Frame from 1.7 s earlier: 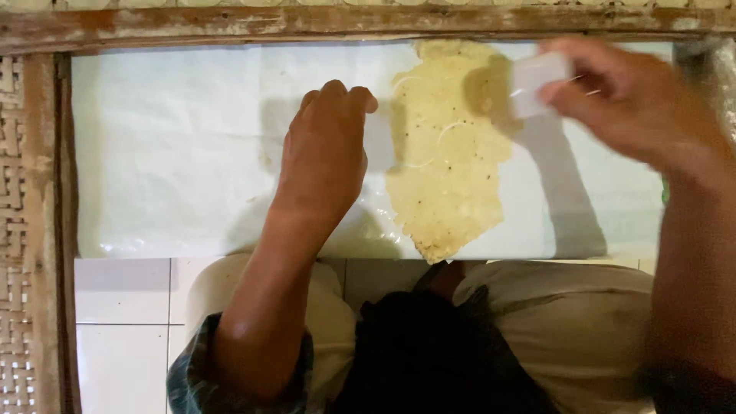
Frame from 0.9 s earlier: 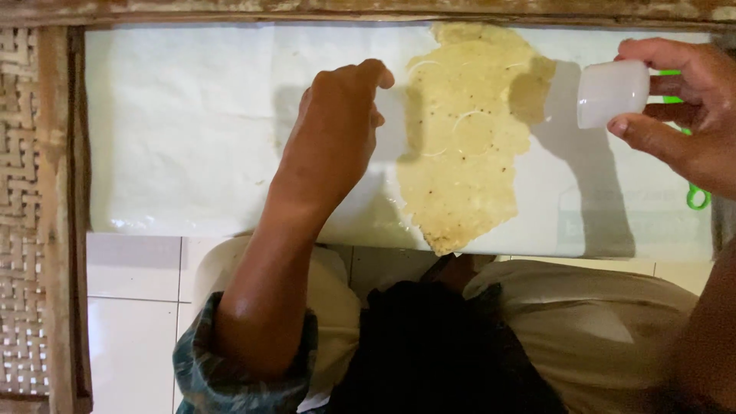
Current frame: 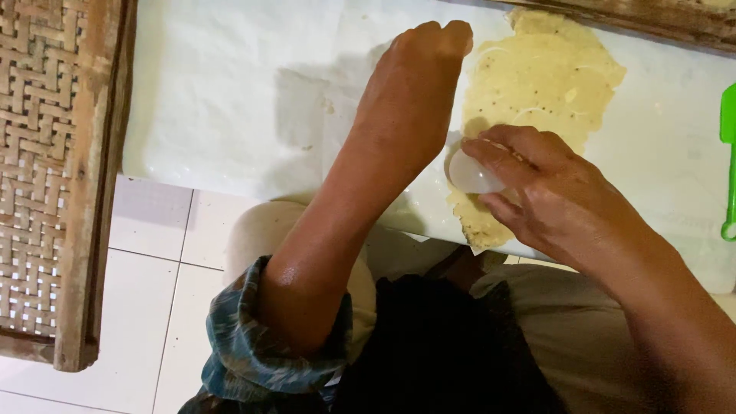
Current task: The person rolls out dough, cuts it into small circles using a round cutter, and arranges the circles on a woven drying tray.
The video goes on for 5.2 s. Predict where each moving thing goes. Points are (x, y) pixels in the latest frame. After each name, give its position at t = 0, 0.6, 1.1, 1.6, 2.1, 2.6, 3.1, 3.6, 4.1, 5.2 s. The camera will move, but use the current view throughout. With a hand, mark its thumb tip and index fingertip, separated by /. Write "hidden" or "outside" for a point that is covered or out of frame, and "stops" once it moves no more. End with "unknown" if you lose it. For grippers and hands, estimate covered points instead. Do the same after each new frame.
translucent plastic cup cutter: (474, 169) (458, 174) (460, 169) (470, 171) (469, 172) (634, 113) (542, 179) (529, 179) (519, 178) (524, 175)
left hand: (432, 83)/(446, 70) (436, 87)/(451, 66) (437, 88)/(448, 79) (427, 83)/(445, 70) (428, 90)/(443, 79) (410, 99)/(460, 54) (440, 80)/(465, 55) (440, 78)/(455, 58) (432, 86)/(447, 72) (429, 88)/(452, 72)
right hand: (496, 200)/(473, 144) (487, 198)/(470, 144) (463, 194)/(472, 132) (521, 204)/(457, 176) (476, 207)/(473, 140) (639, 149)/(657, 62) (557, 213)/(551, 148) (539, 210)/(529, 149) (519, 202)/(531, 141) (549, 206)/(514, 169)

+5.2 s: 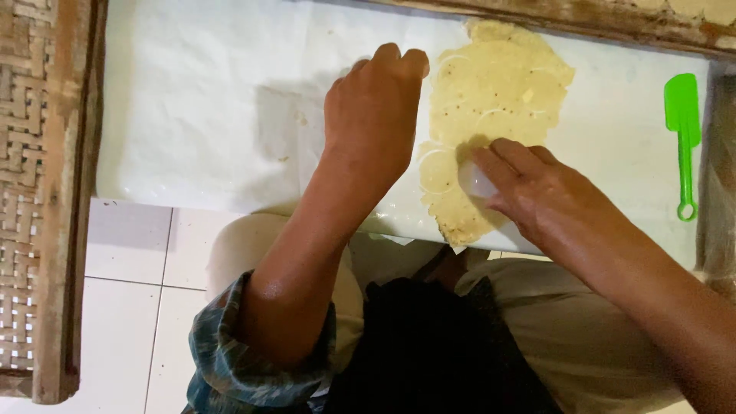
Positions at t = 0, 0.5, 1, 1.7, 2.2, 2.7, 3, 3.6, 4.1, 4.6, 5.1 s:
translucent plastic cup cutter: (481, 178) (496, 172) (603, 155) stops
large piece of pale yellow dough: (492, 117) (492, 117) (492, 117) (492, 117) (492, 117) (461, 126) (488, 110) (547, 78) (565, 67) (584, 53) (619, 43)
left hand: (383, 104)/(402, 88) (384, 108)/(416, 78) (382, 103)/(413, 64) (374, 104)/(387, 83) (371, 110)/(385, 92) (369, 118)/(388, 96) (374, 114)/(390, 93) (371, 113)/(398, 83) (377, 111)/(407, 80) (492, 106)/(504, 80) (496, 98)/(505, 80)
right hand: (506, 206)/(471, 174) (482, 188)/(498, 143) (602, 181)/(602, 122) (482, 41)/(444, 25) (486, 41)/(458, 33) (490, 62)/(466, 50) (541, 46)/(535, 57) (621, 45)/(633, 31) (595, 34)/(598, 27) (584, 34)/(589, 21) (634, 27)/(632, 21)

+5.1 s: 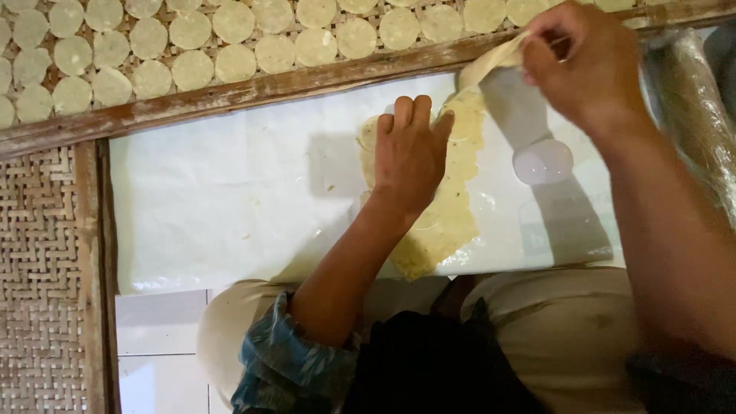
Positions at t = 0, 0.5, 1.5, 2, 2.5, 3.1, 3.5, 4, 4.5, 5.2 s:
large piece of pale yellow dough: (477, 86) (513, 105) (472, 128) (480, 151) (473, 159) (474, 163) (471, 164) (473, 165) (469, 170) (478, 192)
left hand: (436, 136)/(440, 119) (430, 116)/(434, 122) (442, 109)/(440, 122) (442, 96)/(453, 80) (359, 111)/(381, 92) (324, 147)/(329, 123) (332, 147)/(337, 127) (339, 150)/(342, 133) stops
right hand: (535, 46)/(531, 42) (603, 68)/(600, 65) (488, 114)/(491, 108) (507, 162)/(495, 149) (480, 175)/(473, 152) (466, 182)/(480, 159) (468, 175)/(475, 156) (470, 172)/(470, 164) (474, 170)/(466, 145) (501, 190)/(500, 177)

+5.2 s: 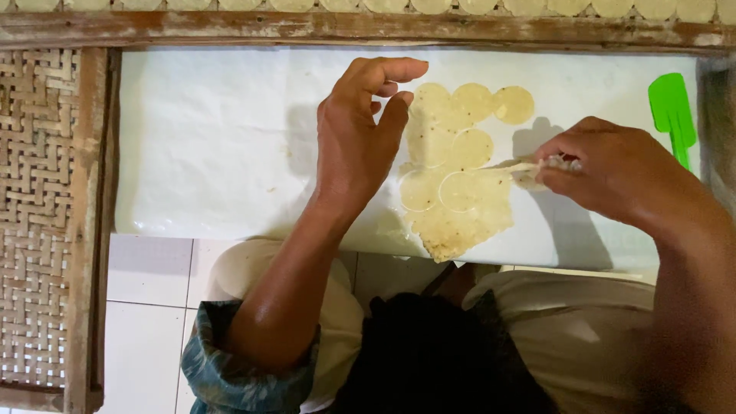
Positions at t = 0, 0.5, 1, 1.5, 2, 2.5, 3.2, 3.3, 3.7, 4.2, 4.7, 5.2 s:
large piece of pale yellow dough: (523, 173) (516, 174) (499, 196) (496, 209) (473, 234) (438, 222) (455, 243) (459, 246) (567, 183) (562, 106) (547, 103) (547, 103)
left hand: (405, 101)/(420, 77) (409, 102)/(423, 79) (410, 108)/(423, 80) (415, 112)/(427, 84) (415, 114)/(425, 84) (409, 113)/(424, 84) (414, 113)/(425, 87) (411, 115)/(425, 88) (410, 121)/(426, 102) (396, 196)/(407, 179) (435, 251)/(444, 212) (412, 230)/(407, 189)
right hand: (551, 174)/(547, 161) (549, 163)/(549, 153) (506, 191)/(503, 163) (530, 218)/(537, 205) (502, 264)/(510, 259) (452, 268)/(424, 227) (475, 288)/(450, 262) (480, 292)/(461, 271) (585, 195)/(583, 152) (580, 86)/(568, 83) (584, 82)/(597, 48) (575, 90)/(596, 53)

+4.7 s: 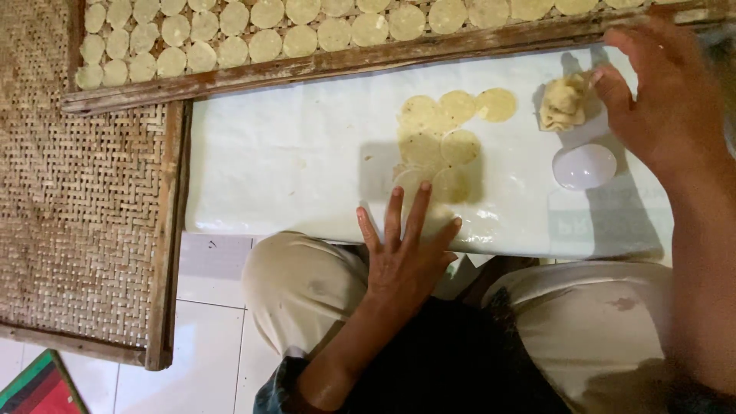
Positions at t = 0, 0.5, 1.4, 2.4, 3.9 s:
thin dough scrap strip: hidden hidden hidden (402, 173) (438, 157)
left hand: (451, 257)/(454, 220) (428, 237)/(419, 199) (381, 213)/(382, 201) (405, 172)/(396, 175) (425, 161)/(422, 156)
right hand: (607, 78)/(616, 40) (596, 87)/(613, 45) (602, 102)/(609, 62) (609, 104)/(613, 64) (447, 185)/(451, 186)

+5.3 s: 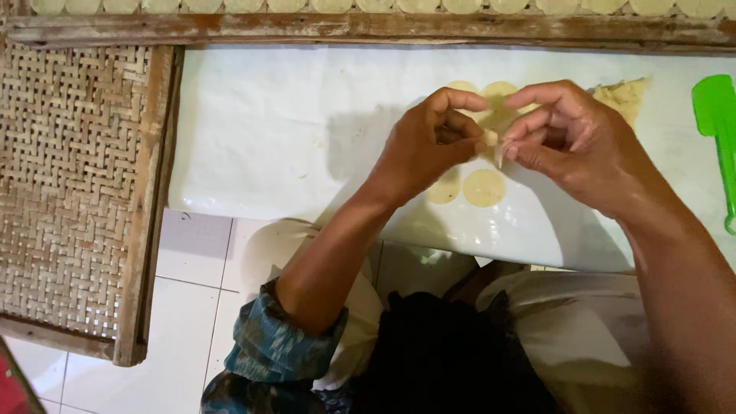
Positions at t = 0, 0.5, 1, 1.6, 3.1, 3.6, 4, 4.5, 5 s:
thin dough scrap strip: (493, 146) (614, 87) (634, 99) hidden hidden hidden hidden hidden hidden
small dough scrap: hidden hidden hidden hidden (501, 139) (668, 69) (656, 82) hidden hidden
left hand: (480, 149)/(484, 110) (470, 115)/(482, 77) (407, 119)/(430, 89) (440, 135)/(436, 121) (493, 154)/(482, 134) (465, 97)/(475, 71) (413, 89)/(421, 47) (418, 95)/(423, 51) (431, 91)/(436, 56)
right hand: (514, 157)/(511, 106) (644, 96)/(650, 60) (672, 97)/(652, 79) (700, 96)/(700, 45) (528, 161)/(531, 130) (696, 68)/(700, 51) (693, 86)/(688, 86) (593, 134)/(563, 111) (545, 138)/(529, 121)

